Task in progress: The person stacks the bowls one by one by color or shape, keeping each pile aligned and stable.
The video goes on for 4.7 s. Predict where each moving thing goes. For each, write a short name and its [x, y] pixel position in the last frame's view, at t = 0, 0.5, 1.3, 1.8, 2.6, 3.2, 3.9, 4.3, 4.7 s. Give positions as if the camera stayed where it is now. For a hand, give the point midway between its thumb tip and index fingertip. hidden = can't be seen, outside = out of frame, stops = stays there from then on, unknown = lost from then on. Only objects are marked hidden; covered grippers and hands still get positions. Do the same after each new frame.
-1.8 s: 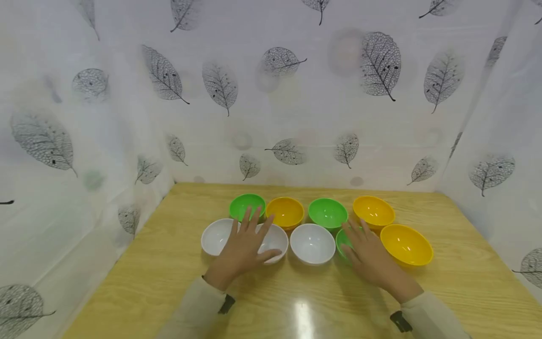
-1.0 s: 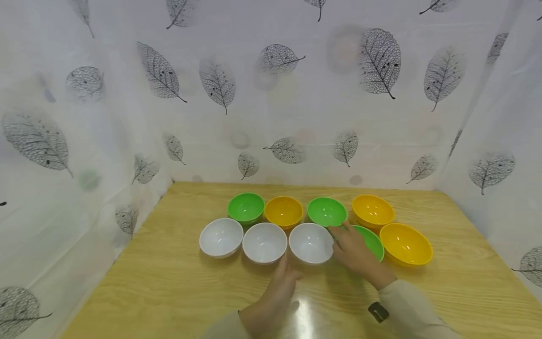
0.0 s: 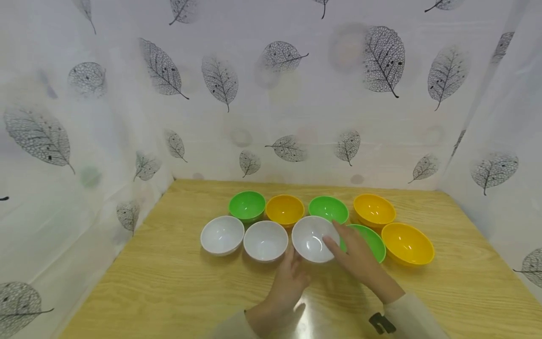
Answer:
white plastic bowl: [316, 239] [318, 240] [320, 256] [319, 278] [319, 282] stops
left hand: [301, 257] [298, 252] [299, 259] [303, 280] [304, 285] [304, 284] [264, 241] [250, 226] [248, 226]
right hand: [329, 230] [333, 243] [338, 259] [332, 282] [332, 284] [332, 285] [340, 258] [309, 236] [293, 227]

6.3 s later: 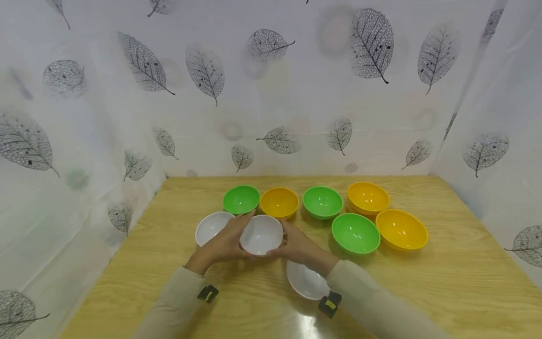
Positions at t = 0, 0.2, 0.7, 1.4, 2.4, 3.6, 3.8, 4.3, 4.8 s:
white plastic bowl: [261, 235] [261, 232] [261, 224] [270, 216] [306, 245] [318, 269] stops
left hand: [254, 234] [254, 231] [251, 224] [257, 216] [286, 243] [301, 267] stops
right hand: [268, 237] [271, 234] [274, 229] [287, 217] [324, 243] [335, 268] stops

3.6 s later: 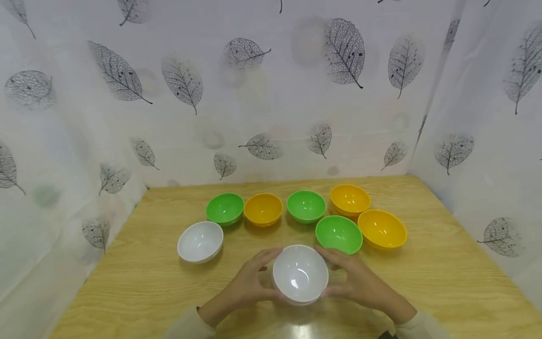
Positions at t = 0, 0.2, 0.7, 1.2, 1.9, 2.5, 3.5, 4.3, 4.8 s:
left hand: [284, 273] [283, 274] [283, 274] [284, 275] [283, 273] [238, 242] [154, 208] [175, 224] [179, 227]
right hand: [317, 271] [316, 271] [314, 272] [314, 273] [315, 274] [302, 240] [234, 235] [235, 239] [225, 239]

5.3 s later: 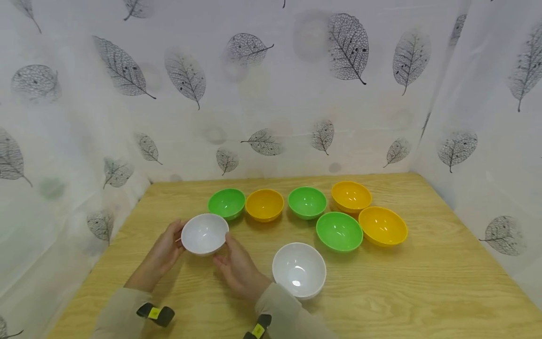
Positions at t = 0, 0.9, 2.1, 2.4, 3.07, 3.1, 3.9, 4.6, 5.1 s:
white plastic bowl: [205, 234] [216, 219] [252, 224] [266, 228] [290, 243] [291, 244] [299, 260] [297, 265] [297, 266]
left hand: [183, 221] [191, 209] [231, 223] [246, 231] [273, 243] [274, 244] [283, 257] [283, 265] [283, 265]
right hand: [226, 234] [232, 225] [270, 224] [284, 228] [309, 243] [310, 244] [315, 261] [311, 268] [312, 268]

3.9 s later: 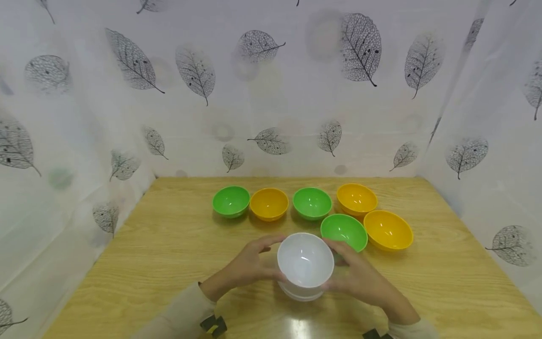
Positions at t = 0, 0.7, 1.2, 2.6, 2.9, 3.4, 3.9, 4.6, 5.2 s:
white plastic bowl: [306, 261] [303, 266] [302, 267] [296, 269] stops
left hand: [288, 257] [288, 265] [288, 265] [258, 228] [230, 203] [192, 180] [176, 175] [198, 188] [206, 191]
right hand: [320, 262] [316, 269] [317, 269] [329, 247] [316, 229] [276, 175] [264, 169] [253, 189] [248, 194]

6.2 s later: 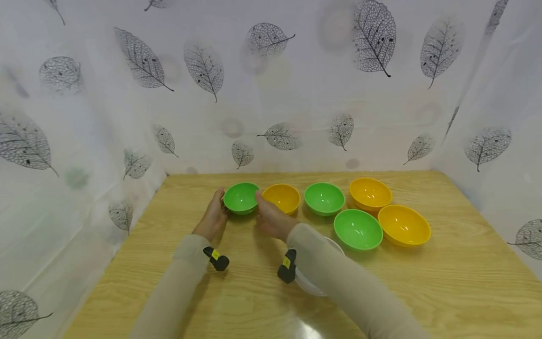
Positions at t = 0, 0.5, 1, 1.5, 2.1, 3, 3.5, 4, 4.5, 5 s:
green plastic bowl: [241, 199] [241, 199] [239, 202] [239, 204] [234, 193] [233, 188] [229, 184] [244, 192] [259, 203] [280, 210]
left hand: [222, 189] [227, 189] [224, 193] [225, 195] [220, 189] [214, 183] [203, 181] [220, 196] [238, 207] [259, 215]
right hand: [258, 196] [259, 196] [257, 196] [252, 194] [246, 196] [247, 192] [246, 189] [265, 195] [283, 202] [306, 211]

